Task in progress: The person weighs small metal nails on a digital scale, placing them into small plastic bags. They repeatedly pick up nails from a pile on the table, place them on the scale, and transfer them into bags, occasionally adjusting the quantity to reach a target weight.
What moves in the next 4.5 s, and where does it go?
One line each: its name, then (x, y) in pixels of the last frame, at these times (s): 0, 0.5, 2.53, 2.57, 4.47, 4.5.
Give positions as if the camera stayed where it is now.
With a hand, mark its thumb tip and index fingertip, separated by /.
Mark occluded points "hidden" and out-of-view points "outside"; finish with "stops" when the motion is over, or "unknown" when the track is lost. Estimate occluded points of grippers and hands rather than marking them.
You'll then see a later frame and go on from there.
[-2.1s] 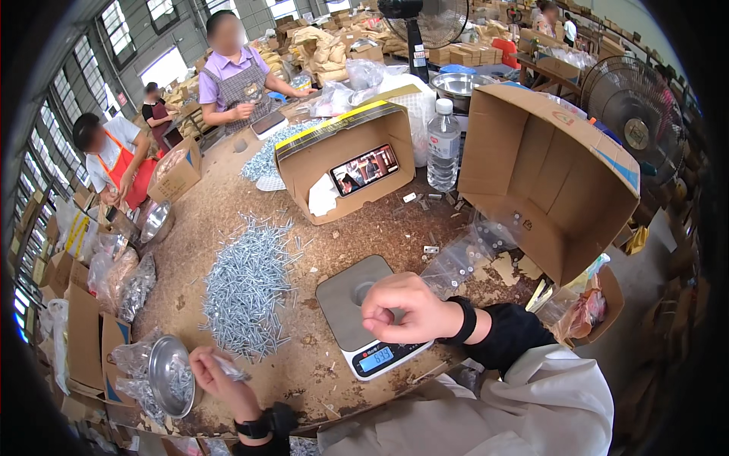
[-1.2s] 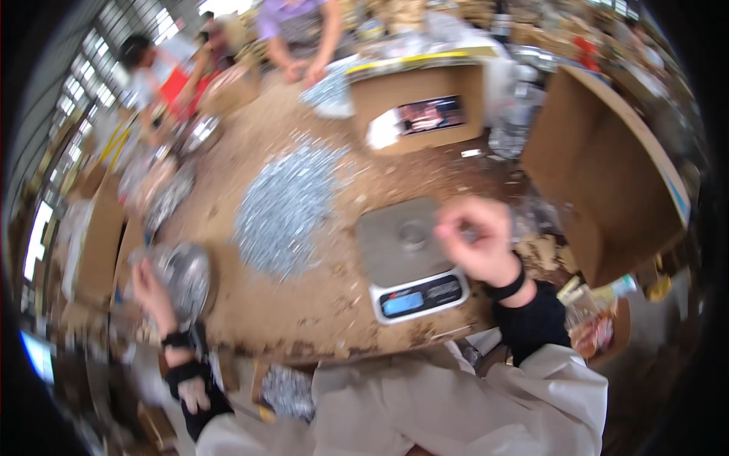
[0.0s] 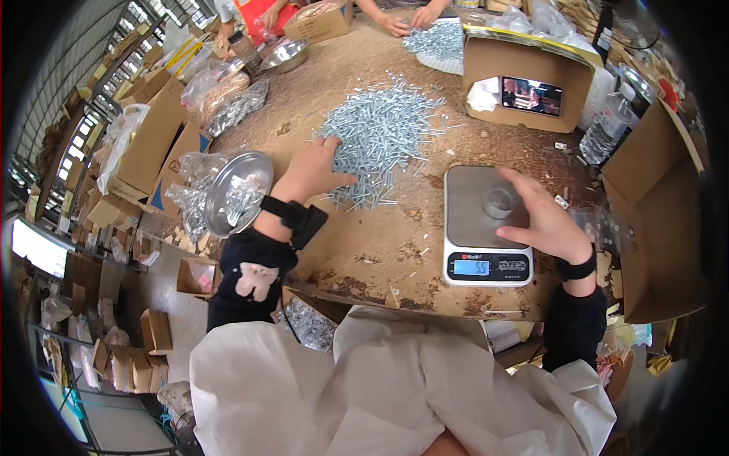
small clear plastic cup: (498, 203) (494, 203) (477, 205) stops
left hand: (347, 175)/(336, 141) (353, 166)/(338, 147) (366, 142)/(365, 133) (361, 142)/(360, 134) (421, 171)/(421, 166) (422, 172)/(421, 167)
right hand: (503, 231)/(502, 171) (497, 225)/(497, 179) (497, 219)/(496, 172) (507, 206)/(506, 160) (595, 194)/(599, 168) (594, 195)/(596, 168)

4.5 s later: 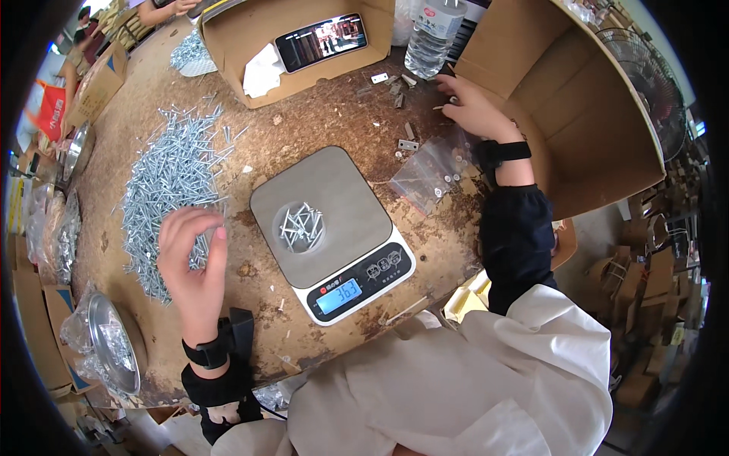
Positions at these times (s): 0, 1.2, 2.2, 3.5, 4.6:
small flat metal plates: hidden hidden hidden (415, 87) (348, 157)
left hand: (219, 230)/(215, 225) (217, 236)/(215, 232) (221, 231)/(217, 224) (204, 233)/(198, 232) (279, 232)/(269, 231)
right hand: (445, 107)/(435, 77) (421, 108)/(426, 82) (406, 101)/(397, 85) (411, 94)/(407, 88) (361, 163)/(344, 157)

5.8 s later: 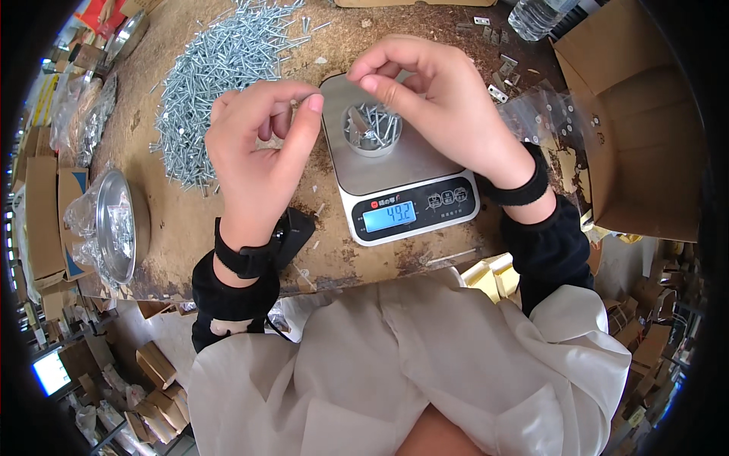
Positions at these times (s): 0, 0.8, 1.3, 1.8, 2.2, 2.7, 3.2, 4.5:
small flat metal plates: (360, 123) (360, 123) (360, 123) (360, 123) (360, 123) (360, 123) (360, 123) (386, 131)
small clear zip bag: hidden (492, 131) (502, 89) (399, 165) (385, 204) (385, 267) (376, 271) (313, 136)
left hand: (317, 105)/(312, 101) (309, 107)/(303, 104) (307, 109)/(302, 105) (375, 191)/(366, 169) (388, 223)/(382, 211) (380, 275)/(374, 247) (384, 248)/(380, 251) (322, 145)/(319, 116)
right hand: (369, 84)/(361, 78) (496, 113)/(514, 104) (506, 63)/(515, 66) (426, 154)/(455, 149) (394, 209)/(425, 183) (407, 236)/(395, 220) (398, 246)/(396, 236) (382, 150)/(359, 50)

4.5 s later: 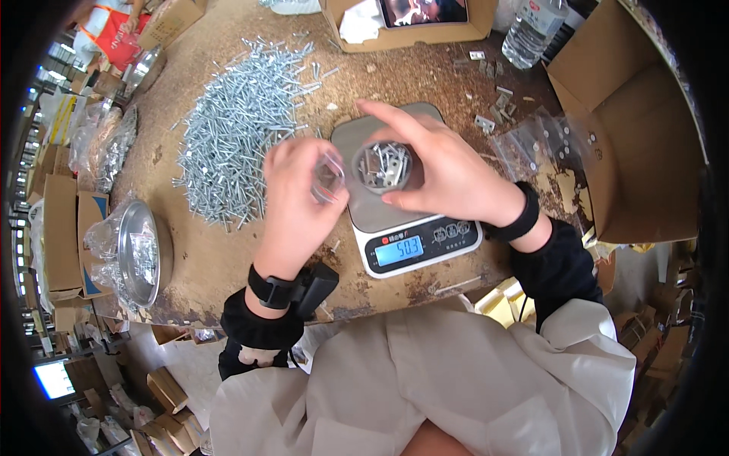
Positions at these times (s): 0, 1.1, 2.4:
small clear plastic cup: (385, 166) (408, 192) hidden
small clear zip bag: (328, 178) hidden (383, 205)
left hand: (336, 186)/(333, 160) (421, 220)/(413, 171) (389, 213)/(374, 191)
right hand: (391, 190)/(365, 99) (399, 207)/(374, 145) (408, 221)/(414, 204)

